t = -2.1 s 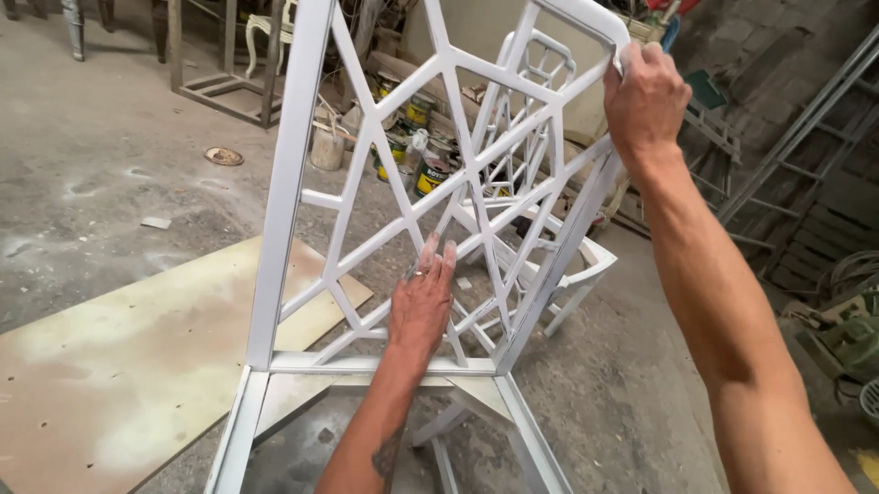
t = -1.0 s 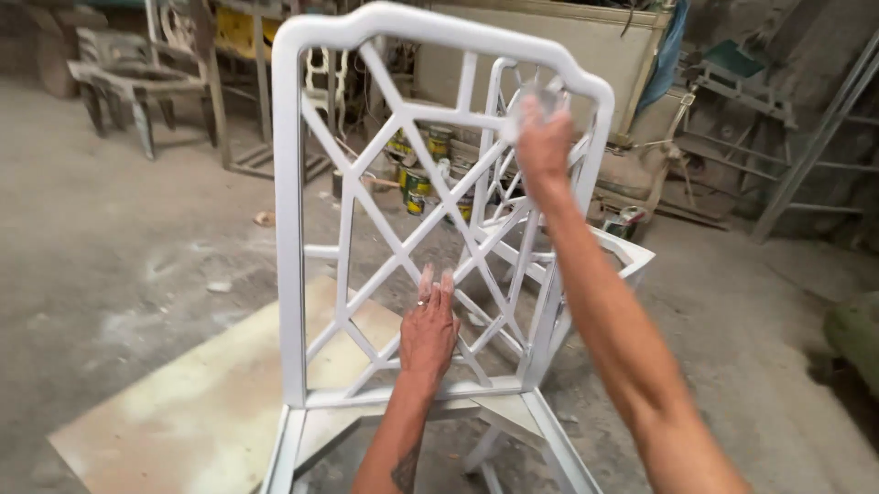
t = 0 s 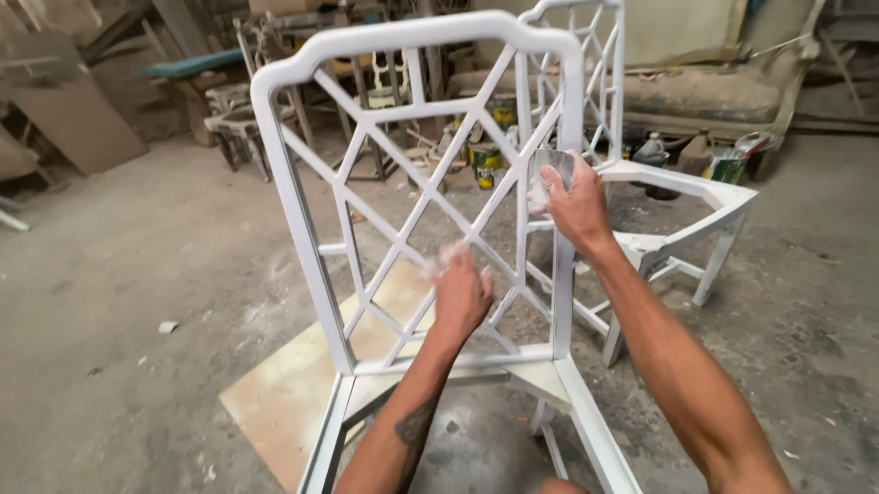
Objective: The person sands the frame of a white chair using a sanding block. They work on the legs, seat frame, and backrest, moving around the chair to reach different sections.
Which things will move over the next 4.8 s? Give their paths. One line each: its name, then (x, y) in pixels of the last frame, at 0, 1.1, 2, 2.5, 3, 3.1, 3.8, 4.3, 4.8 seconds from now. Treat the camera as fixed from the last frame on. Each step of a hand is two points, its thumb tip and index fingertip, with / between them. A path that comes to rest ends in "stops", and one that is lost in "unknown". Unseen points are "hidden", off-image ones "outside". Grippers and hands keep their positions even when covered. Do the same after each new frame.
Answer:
folded gray sandpaper: (551, 174) (494, 262) (474, 254) (467, 265) (473, 258) (466, 270) (452, 295) (453, 289) (472, 394)
left hand: (493, 273)/(472, 252) (462, 318)/(450, 269) (452, 348)/(449, 302) (453, 350)/(447, 322) (450, 342)/(446, 326) (442, 350)/(439, 334) (434, 373)/(429, 356) (427, 374)/(425, 359) (464, 319)/(436, 289)
right hand: (541, 165)/(544, 163) (474, 264)/(485, 273) (448, 250)/(463, 277) (443, 266)/(465, 278) (452, 257)/(469, 279) (451, 267)/(470, 288) (434, 297)/(454, 320) (432, 287)/(452, 311) (467, 393)/(485, 410)

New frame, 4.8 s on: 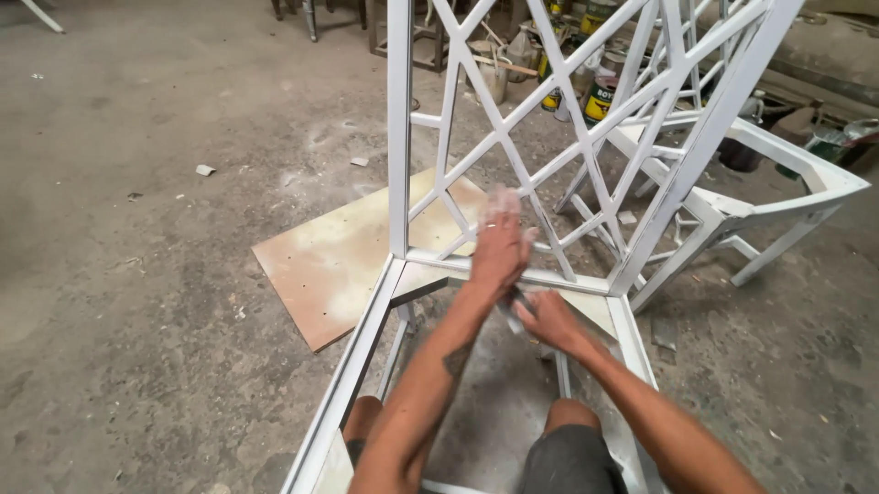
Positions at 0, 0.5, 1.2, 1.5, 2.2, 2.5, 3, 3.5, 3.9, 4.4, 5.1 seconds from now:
folded gray sandpaper: (516, 306) (536, 302) (525, 268) (491, 241) (518, 201) (519, 203) (508, 214) (484, 224) (497, 222) (514, 199) (511, 189)
left hand: (538, 232)/(514, 194) (532, 245)/(504, 216) (536, 276)/(517, 249) (494, 253)/(495, 224) (518, 227)/(525, 189) (522, 231)/(526, 193) (514, 240)/(510, 199) (511, 249)/(503, 216) (515, 232)/(506, 202) (533, 215)/(517, 185) (508, 205)/(513, 189)
right hand: (512, 304)/(525, 324) (531, 298)/(551, 317) (512, 285)/(508, 271) (526, 289)/(517, 270) (551, 276)/(545, 273) (549, 282)/(543, 279) (549, 285)/(547, 286) (545, 286)/(543, 289) (545, 286)/(547, 289) (551, 289)/(555, 296) (542, 284)/(544, 289)

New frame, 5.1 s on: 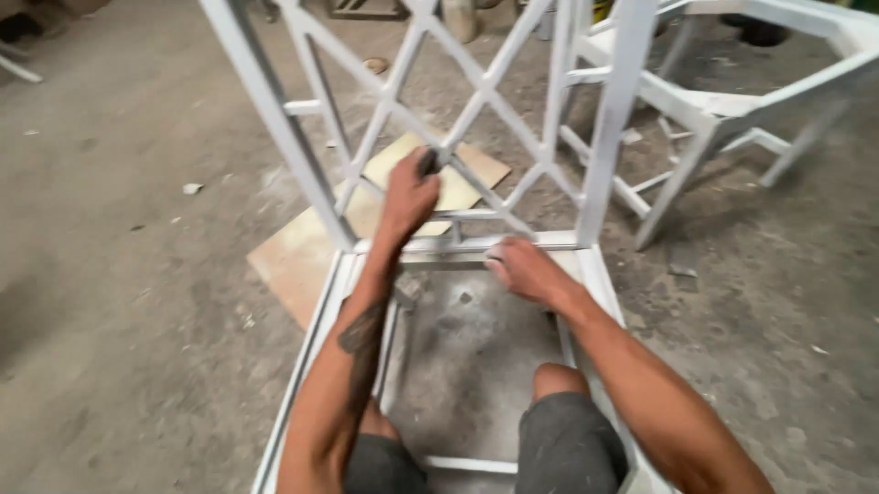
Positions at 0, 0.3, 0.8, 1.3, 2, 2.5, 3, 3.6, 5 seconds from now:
folded gray sandpaper: (429, 162) (424, 167) (415, 200) (403, 235) (341, 206) (346, 191) (342, 205) stops
left hand: (427, 182)/(432, 161) (424, 189)/(427, 186) (423, 218)/(423, 186) (409, 248)/(411, 240) (358, 203)/(337, 216) (365, 191)/(349, 209) (360, 202)/(340, 218) (363, 209)/(344, 230) (363, 207)/(343, 215)
right hand: (484, 260)/(492, 262) (485, 260)/(492, 263) (492, 261)/(495, 262) (495, 260)/(495, 259) (489, 259)/(487, 252) (493, 260)/(492, 258) (499, 258)/(498, 255) (504, 256)/(502, 253) (506, 259)/(511, 262)

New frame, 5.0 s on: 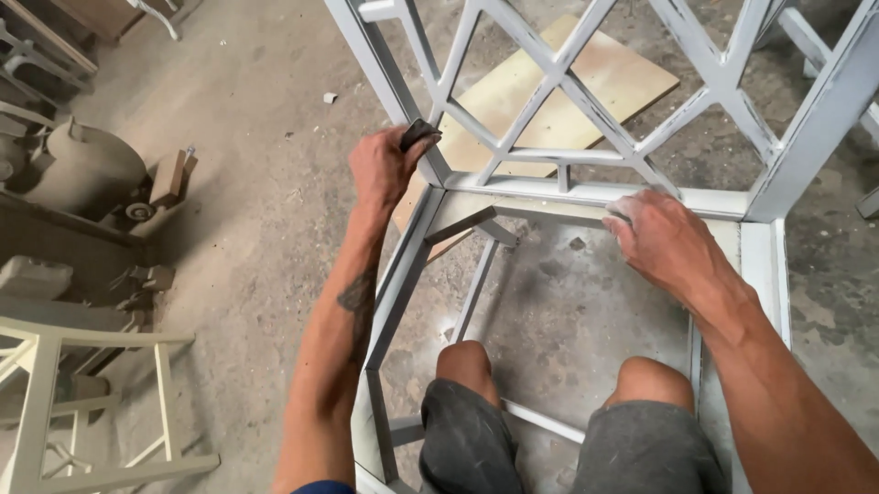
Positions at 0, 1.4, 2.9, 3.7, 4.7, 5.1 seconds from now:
folded gray sandpaper: (418, 133) (406, 179) (418, 144) (416, 151) (426, 121) (438, 143)
left hand: (441, 138)/(420, 146) (418, 179)/(419, 177) (408, 224)/(416, 224) (403, 225)/(411, 223) (396, 226)/(409, 224) (394, 226)/(408, 225)
right hand: (611, 219)/(619, 223) (594, 219)/(597, 209) (404, 147)/(421, 162) (403, 159)/(423, 167) (420, 138)/(438, 143) (428, 146)/(448, 160)

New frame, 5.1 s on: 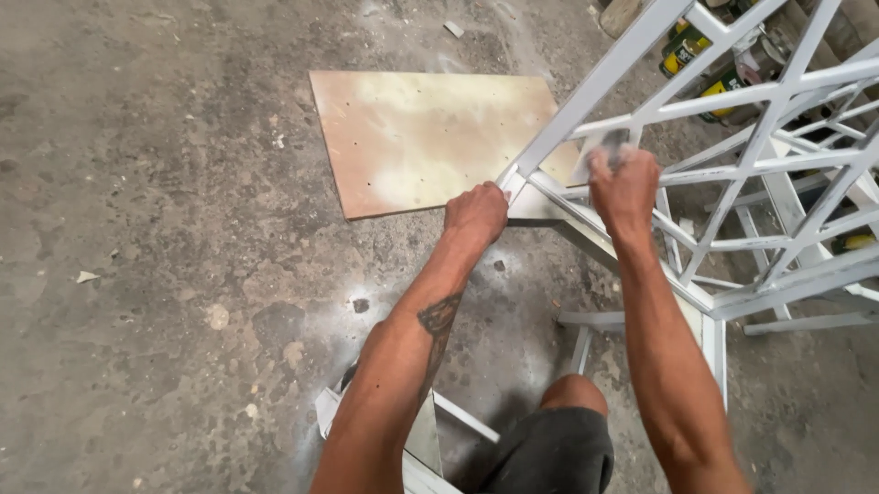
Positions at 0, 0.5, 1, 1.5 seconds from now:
folded gray sandpaper: (604, 151) (596, 137) (589, 143) (583, 142)
left hand: (492, 194)/(488, 196) (495, 196)/(488, 198) (502, 201)/(487, 201) (509, 185)/(490, 197)
right hand: (593, 147)/(598, 170) (588, 132)/(578, 148) (585, 127)/(585, 137) (584, 127)/(592, 127)

